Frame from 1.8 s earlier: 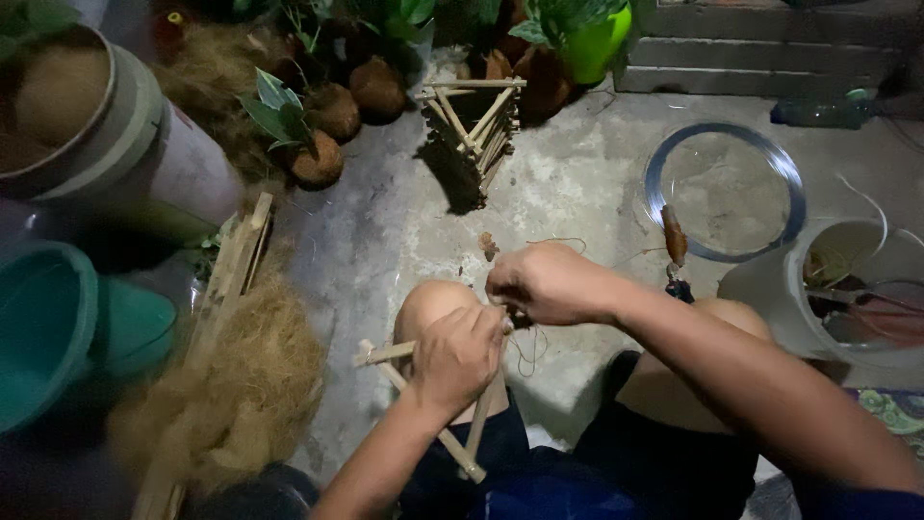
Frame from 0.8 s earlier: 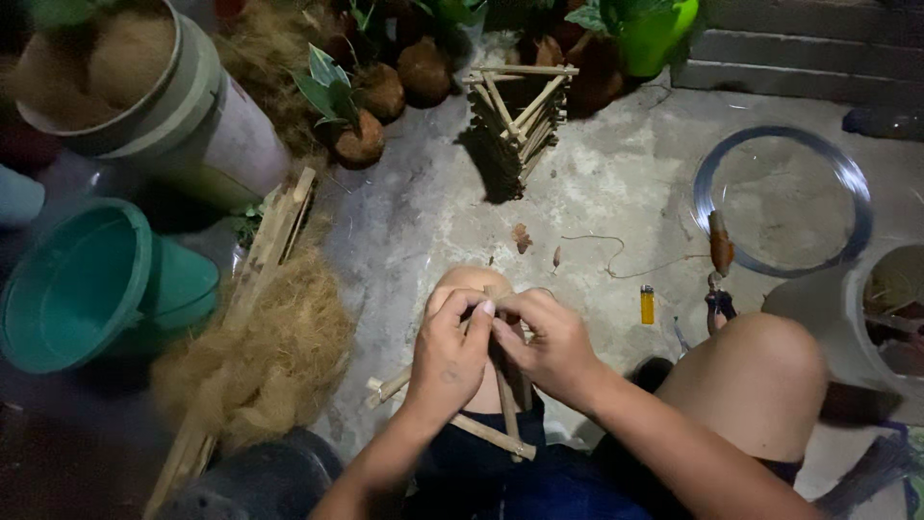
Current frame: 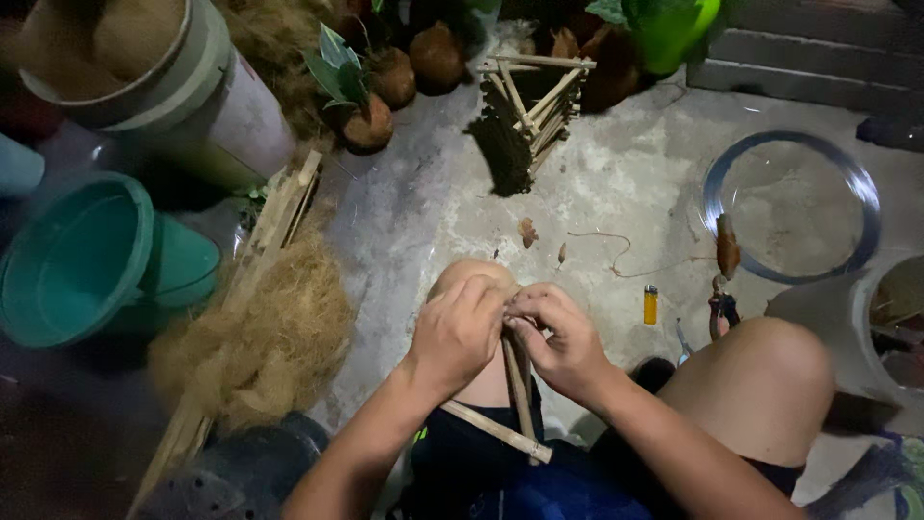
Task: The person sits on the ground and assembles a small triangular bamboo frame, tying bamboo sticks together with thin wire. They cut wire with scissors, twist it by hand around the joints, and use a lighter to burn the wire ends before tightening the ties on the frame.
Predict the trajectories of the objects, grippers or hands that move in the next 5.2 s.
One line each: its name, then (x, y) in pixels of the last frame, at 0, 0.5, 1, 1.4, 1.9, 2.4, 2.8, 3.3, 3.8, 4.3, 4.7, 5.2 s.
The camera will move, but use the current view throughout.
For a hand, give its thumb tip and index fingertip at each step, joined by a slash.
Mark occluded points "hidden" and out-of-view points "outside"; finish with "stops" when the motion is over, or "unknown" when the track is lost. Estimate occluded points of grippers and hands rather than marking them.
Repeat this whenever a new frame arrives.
small triangular bamboo frame: (484, 383) (492, 383) (493, 385) (494, 387) (492, 388) (495, 388) (498, 406) (494, 410) (499, 405) (498, 406) stops
thin brown tying string: (508, 315) (510, 307) (507, 311) (510, 311) (507, 312) (521, 302) (557, 302) (554, 304) (556, 295) (547, 296) (548, 294) (550, 307)
left hand: (502, 314)/(504, 298) (501, 316)/(500, 299) (499, 315)/(500, 298) (509, 320)/(505, 310) (487, 315)/(486, 307) (488, 315)/(487, 314) (488, 339)/(489, 344) (471, 330)/(474, 335) (495, 331)/(492, 334) (491, 333)/(501, 318) (499, 336)/(507, 322) (487, 340)/(491, 329)
right hand: (515, 322)/(511, 313) (521, 308)/(519, 300) (515, 308)/(509, 308) (519, 307)/(511, 309) (524, 313)/(519, 310) (515, 315)/(513, 311) (513, 339)/(518, 350) (505, 338)/(514, 353) (505, 346)/(506, 322) (507, 365)/(495, 346) (508, 370)/(500, 351) (502, 352)/(503, 344)

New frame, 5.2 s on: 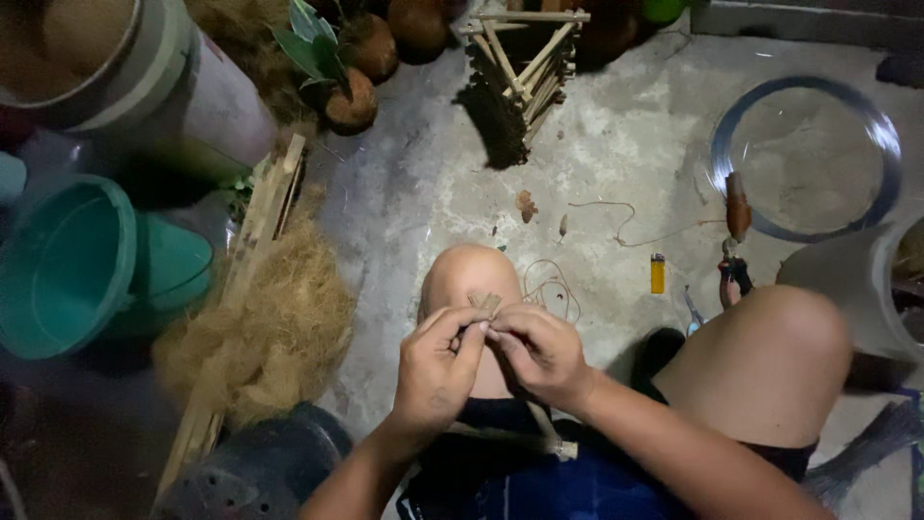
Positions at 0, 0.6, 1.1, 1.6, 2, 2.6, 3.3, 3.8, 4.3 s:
small triangular bamboo frame: (488, 396) (491, 394) (493, 392) (492, 393) (493, 392) (495, 397) (496, 401) (496, 406) (508, 394)
right hand: (497, 336)/(498, 327) (504, 321)/(502, 316) (509, 315)/(506, 311) (505, 313)/(497, 316) (504, 314)/(497, 319) (513, 320)/(517, 326) (504, 321)/(518, 333) (508, 331)/(534, 347) (519, 313)/(532, 326)

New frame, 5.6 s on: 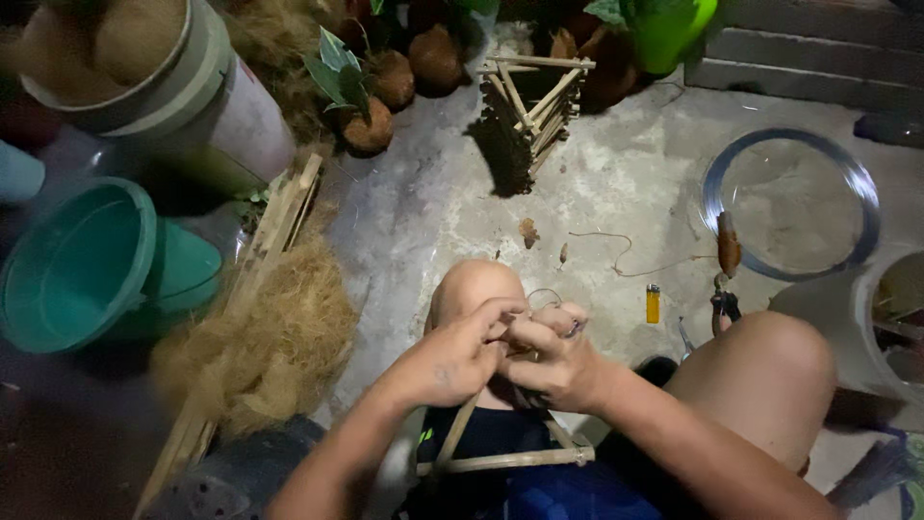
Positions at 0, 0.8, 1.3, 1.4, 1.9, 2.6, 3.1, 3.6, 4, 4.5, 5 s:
small triangular bamboo frame: (500, 419) (499, 416) (500, 420) (499, 419) (500, 420) (501, 420) (505, 421) (507, 422) (507, 424) (508, 423) (519, 421)
thin brown tying string: (541, 298) (549, 310) (550, 311) (549, 310) (551, 311) (551, 310) (543, 314) (531, 330) (539, 332) (538, 329) (546, 313)
left hand: (497, 351)/(521, 311) (485, 352)/(490, 327) (484, 358)/(487, 324) (483, 358)/(485, 322) (482, 359)/(486, 329) (486, 358)/(489, 344) (489, 366)/(489, 351) (486, 373)/(488, 356) (482, 375)/(478, 359) (478, 375)/(475, 359) (509, 367)/(486, 326)
right hand: (508, 379)/(498, 365) (500, 353)/(500, 345) (501, 354)/(511, 340) (500, 354)/(509, 344) (502, 351)/(506, 338) (504, 350)/(501, 350) (517, 349)/(515, 337) (536, 337)/(536, 336) (549, 333)/(554, 332) (547, 320)/(554, 326) (550, 367)/(554, 365)

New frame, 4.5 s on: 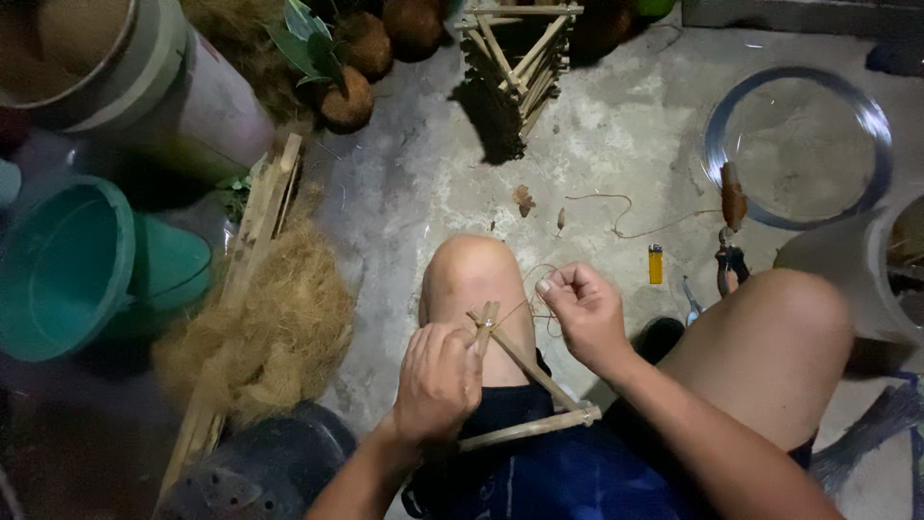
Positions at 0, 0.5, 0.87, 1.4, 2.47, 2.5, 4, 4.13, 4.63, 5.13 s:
small triangular bamboo frame: (505, 396) (516, 393) (508, 397) (513, 409) (515, 403) (513, 400) (498, 373) (502, 368) (509, 369) (415, 268)
thin brown tying string: (534, 296) (538, 280) (534, 282) (552, 276) (548, 270) (547, 270) (567, 276) (565, 277) (573, 281) (670, 197)
left hand: (472, 349)/(468, 333) (503, 338)/(476, 298) (508, 326)/(508, 318) (508, 379)/(504, 371) (496, 359)/(490, 358) (496, 360)/(487, 356) (505, 289)/(507, 284) (486, 276)/(500, 281) (497, 278)/(509, 276) (368, 232)/(372, 206)
right hand: (543, 286)/(550, 292) (546, 336)/(550, 334) (560, 303)/(557, 308) (525, 290)/(525, 306) (546, 283)/(546, 303) (551, 283)/(549, 302) (595, 220)/(612, 236) (598, 245)/(622, 254) (596, 255)/(631, 280) (841, 198)/(822, 193)

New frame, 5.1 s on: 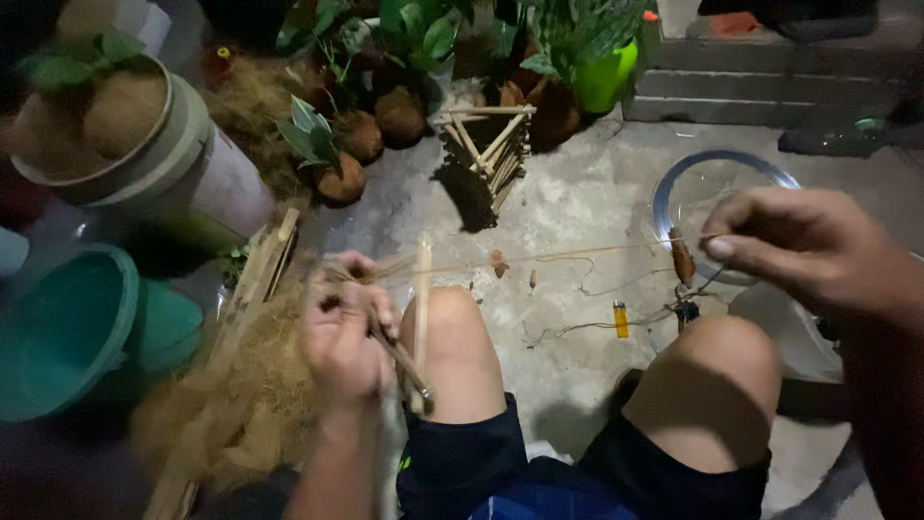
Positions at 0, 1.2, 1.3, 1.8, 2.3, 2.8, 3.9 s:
small triangular bamboo frame: (393, 315) (144, 243) (123, 237) (375, 219) (452, 310) (381, 296) (447, 369)
thin brown tying string: (599, 254) (438, 401) (449, 399) (443, 388) (455, 402) (464, 392) (514, 347)
right hand: (719, 251)/(708, 247) (515, 413)/(506, 388) (515, 415)/(510, 405) (512, 398)/(501, 354) (523, 423)/(514, 417) (624, 408)/(588, 358) (493, 306)/(484, 300)

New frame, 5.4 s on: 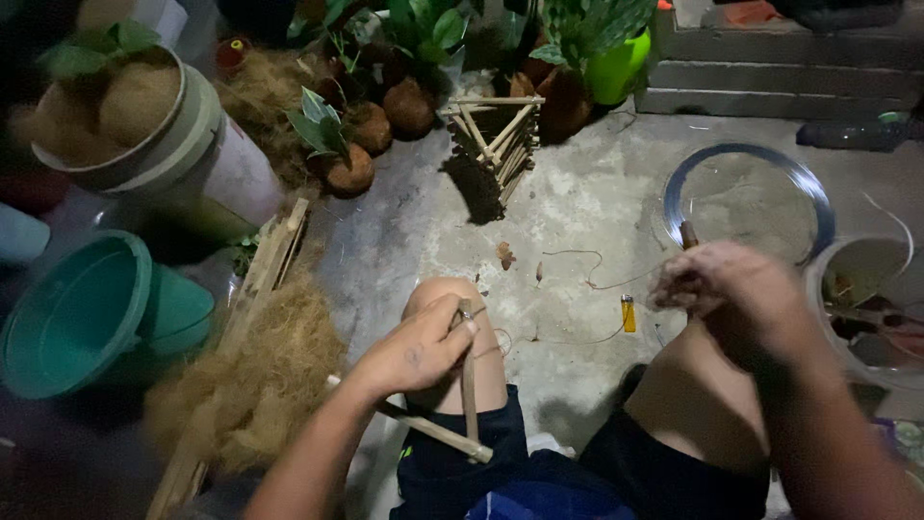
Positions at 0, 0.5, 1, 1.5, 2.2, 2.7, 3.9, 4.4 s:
small triangular bamboo frame: (430, 383) (438, 387) (382, 343) (432, 382) (434, 388) (433, 389) stops
thin brown tying string: (563, 339) (514, 334) (487, 362) (499, 328) (492, 338) stops
left hand: (481, 321)/(477, 312) (491, 351)/(489, 329) (406, 260)/(422, 246) (485, 332)/(478, 316) (480, 345)/(473, 326) (483, 346)/(479, 330) (486, 345)/(483, 336) (480, 343)/(476, 342)
right hand: (711, 258)/(681, 265) (538, 335)/(517, 319) (587, 301)/(587, 294) (520, 334)/(512, 322) (504, 350)/(502, 346) (502, 349)/(500, 348) (502, 356)/(500, 354) (501, 361)/(500, 359)

